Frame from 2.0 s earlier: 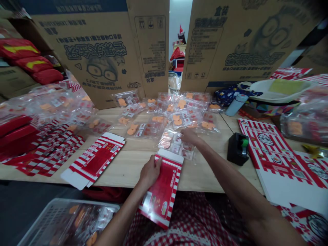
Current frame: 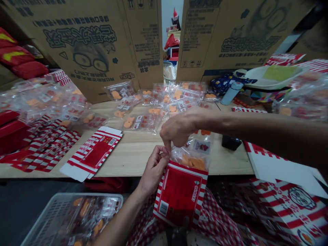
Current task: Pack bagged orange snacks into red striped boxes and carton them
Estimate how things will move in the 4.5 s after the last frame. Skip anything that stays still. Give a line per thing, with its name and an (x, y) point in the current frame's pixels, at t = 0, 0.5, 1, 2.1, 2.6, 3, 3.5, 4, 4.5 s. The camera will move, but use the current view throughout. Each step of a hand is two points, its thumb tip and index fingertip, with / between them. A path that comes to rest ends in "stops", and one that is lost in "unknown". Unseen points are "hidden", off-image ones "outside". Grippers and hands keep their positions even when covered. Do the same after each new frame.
red striped box: (180, 194) (175, 193) (175, 192) (167, 141) (165, 138) (165, 139) (162, 138) (162, 141) (170, 161)
clear bag of orange snacks: (194, 150) (183, 150) (170, 139) (168, 135) hidden hidden hidden hidden hidden
left hand: (170, 154)/(167, 155) (168, 152)/(170, 152) (163, 153)/(165, 149) (153, 132)/(153, 127) (150, 134)/(153, 129) (159, 136)/(149, 127) (159, 143)/(149, 132) (153, 140)/(141, 140) (157, 140)/(146, 138)
right hand: (176, 146)/(176, 149) (170, 150)/(159, 151) (171, 126)/(166, 123) (191, 139)/(190, 117) (182, 140)/(177, 131) (184, 141)/(177, 133) (162, 145)/(154, 142) (162, 142)/(152, 140) (167, 143)/(161, 142)

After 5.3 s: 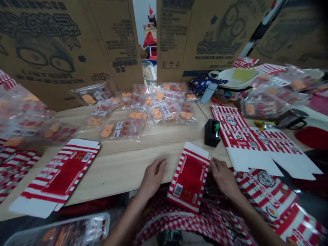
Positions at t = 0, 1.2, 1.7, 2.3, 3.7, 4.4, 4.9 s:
red striped box: (189, 177) (127, 167) (142, 163) (149, 163) (147, 170) (150, 171) (176, 152)
left hand: (168, 165)/(169, 164) (121, 166)/(127, 151) (128, 156)/(132, 158) (128, 155)/(126, 156) (134, 160)/(138, 155) (143, 169)/(139, 169) (169, 148)/(176, 140)
right hand: (212, 161)/(209, 161) (136, 168)/(120, 165) (162, 158)/(154, 148) (168, 154)/(161, 147) (168, 152)/(167, 156) (177, 163)/(165, 161) (208, 137)/(216, 125)

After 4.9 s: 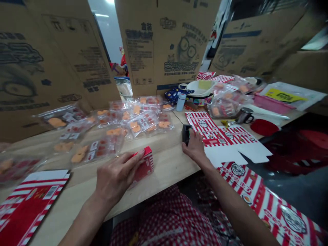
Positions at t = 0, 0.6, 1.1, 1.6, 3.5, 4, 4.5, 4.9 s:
red striped box: (142, 165) (144, 166) (146, 165) (144, 166) outside outside outside outside
red striped box: (26, 212) (26, 212) (26, 212) (26, 212) (26, 212) (26, 212) (17, 228) (16, 228)
left hand: (139, 162)/(145, 153) (141, 161)/(143, 159) (139, 163)/(142, 162) (133, 168)/(138, 167) outside unknown
right hand: (182, 143)/(187, 130) (193, 141)/(193, 142) (191, 142)/(195, 141) (192, 151)/(195, 151) unknown

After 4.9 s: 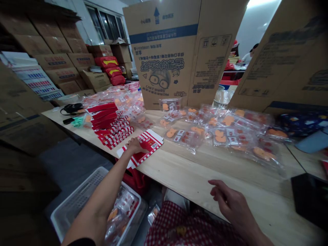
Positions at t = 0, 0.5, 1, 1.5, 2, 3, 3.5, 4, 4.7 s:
red striped box: (142, 147) (149, 148) (212, 180) (227, 173) (234, 167) (221, 216) (225, 221) (225, 228) (264, 180)
left hand: (149, 152)/(138, 140) (150, 145)/(147, 139) (208, 178)/(206, 155) (221, 169)/(220, 176) (219, 180)/(215, 181) (211, 164)/(204, 155) (220, 184)/(215, 174) (211, 186)/(213, 187) (243, 169)/(255, 167)
right hand: (218, 192)/(210, 184) (213, 181)/(205, 173) (215, 168)/(214, 177) (262, 159)/(235, 156) (260, 151)/(245, 156) (241, 180)/(234, 167) (242, 193)/(236, 191) (247, 205)/(241, 209) unknown

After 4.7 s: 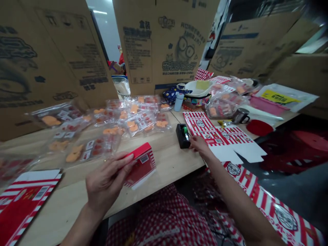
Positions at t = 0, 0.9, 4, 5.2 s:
red striped box: (138, 166) (142, 165) (135, 205) (140, 227)
clear bag of orange snacks: (140, 124) (140, 124) (169, 109) (139, 151)
left hand: (127, 165)/(131, 159) (136, 164)/(138, 164) (127, 169)/(129, 173) (118, 182)/(120, 176)

